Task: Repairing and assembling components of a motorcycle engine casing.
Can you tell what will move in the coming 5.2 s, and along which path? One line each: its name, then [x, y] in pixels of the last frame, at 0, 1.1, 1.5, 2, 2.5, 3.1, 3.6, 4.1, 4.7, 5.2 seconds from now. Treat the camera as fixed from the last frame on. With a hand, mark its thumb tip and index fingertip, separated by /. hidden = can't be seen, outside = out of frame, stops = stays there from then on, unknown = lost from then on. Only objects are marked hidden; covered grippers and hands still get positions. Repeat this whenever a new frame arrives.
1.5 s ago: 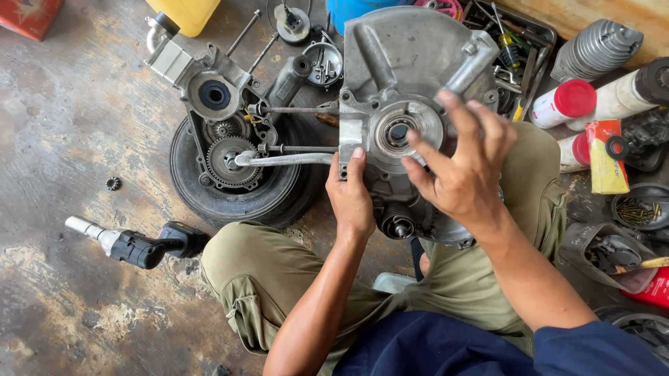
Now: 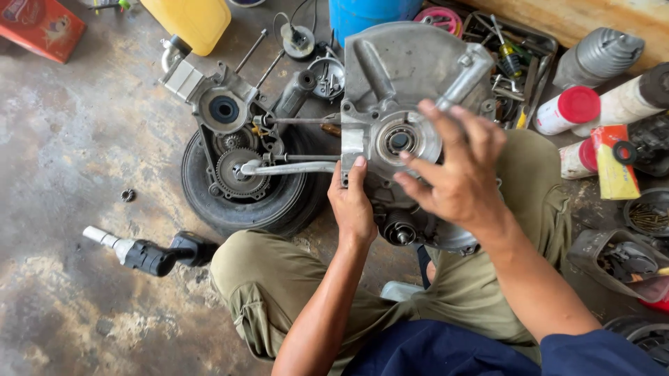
right hand: [393, 169]/[402, 141] [384, 174]/[393, 142] [385, 176]/[397, 147] [380, 183]/[389, 139] [376, 177]/[390, 137] [392, 165]/[407, 126] [381, 170]/[395, 126] [378, 177]/[391, 140] [394, 162]/[411, 136] [397, 159]/[409, 137]

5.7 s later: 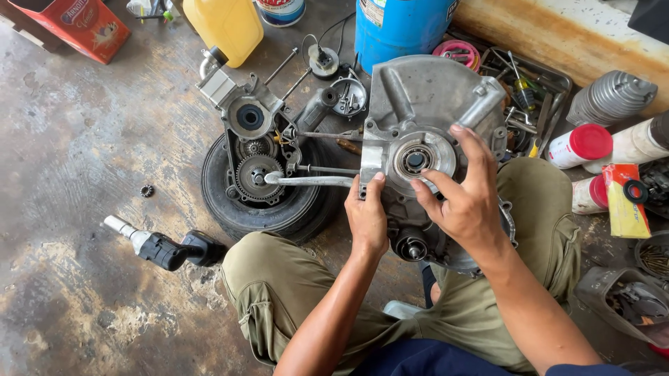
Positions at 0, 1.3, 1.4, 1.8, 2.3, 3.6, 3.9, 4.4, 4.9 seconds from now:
right hand: [410, 180]/[424, 170] [415, 179]/[426, 162] [404, 184]/[416, 158] [413, 182]/[428, 162] [413, 177]/[425, 161] [408, 184]/[419, 174] [404, 183]/[414, 165] [410, 184]/[424, 173] [406, 191]/[422, 173]

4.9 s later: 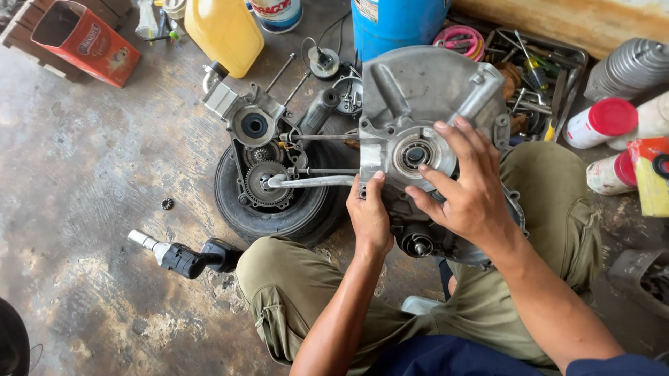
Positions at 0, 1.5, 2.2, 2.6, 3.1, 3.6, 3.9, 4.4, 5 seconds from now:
grey metal engine casing half: [433, 151] [433, 148] [432, 148] [425, 150] [423, 151] [403, 158] [409, 158] [414, 157] [414, 158]
left hand: [381, 166]/[384, 170] [382, 167]/[384, 173] [371, 175]/[383, 165] [368, 167]/[373, 167] [364, 166]/[369, 163] [349, 178]/[350, 175] [363, 179]/[357, 179] [375, 180]/[360, 178] [376, 181]/[359, 176]
right hand: [402, 184]/[419, 165] [394, 188]/[403, 147] [502, 136]/[546, 88] [539, 120]/[514, 89] [530, 127]/[507, 101] [440, 156]/[464, 104] [436, 165]/[467, 102] [439, 165]/[479, 106] [439, 166]/[477, 109]

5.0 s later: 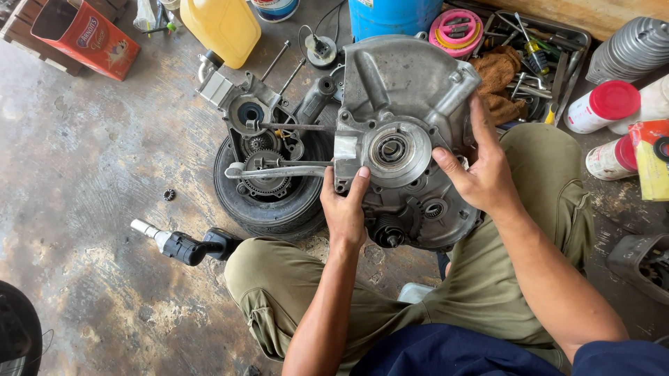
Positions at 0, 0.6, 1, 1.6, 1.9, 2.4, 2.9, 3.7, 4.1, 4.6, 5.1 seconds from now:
grey metal engine casing half: [410, 144] [414, 144] [418, 150] [403, 152] [400, 170] [403, 171] [407, 161] stops
left hand: [371, 168]/[356, 164] [370, 166]/[352, 154] [370, 163]/[350, 148] [349, 156]/[333, 135] [335, 155]/[330, 141] [337, 153]/[334, 140] [348, 146]/[341, 136] [354, 145]/[348, 135] stops
right hand: [435, 152]/[472, 92] [422, 154]/[477, 88] [411, 156]/[471, 92] [442, 145]/[467, 106] [457, 159]/[477, 113] [455, 166]/[477, 107] [444, 145]/[464, 109] [385, 193]/[399, 170] [385, 184]/[390, 142] [386, 195]/[401, 167] [377, 194]/[390, 149]

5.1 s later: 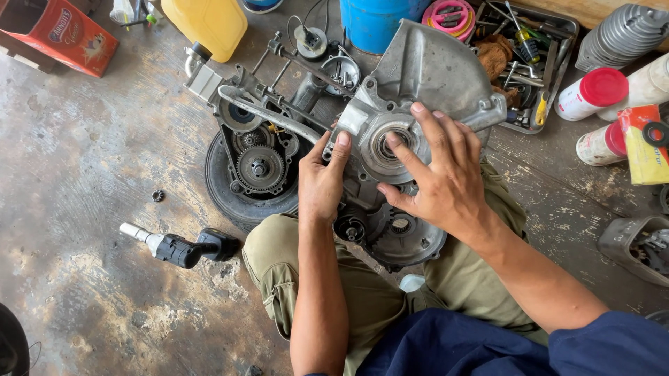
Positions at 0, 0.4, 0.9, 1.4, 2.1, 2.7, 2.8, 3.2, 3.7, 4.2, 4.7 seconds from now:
right hand: [378, 183]/[389, 136] [379, 184]/[382, 146] [380, 183]/[392, 151] [379, 183]/[393, 147] [379, 183]/[393, 149] [377, 184]/[391, 148] [377, 184]/[389, 151] [377, 185]/[394, 150] [376, 186]/[392, 152] [376, 185]/[396, 153] [378, 181]/[386, 150]

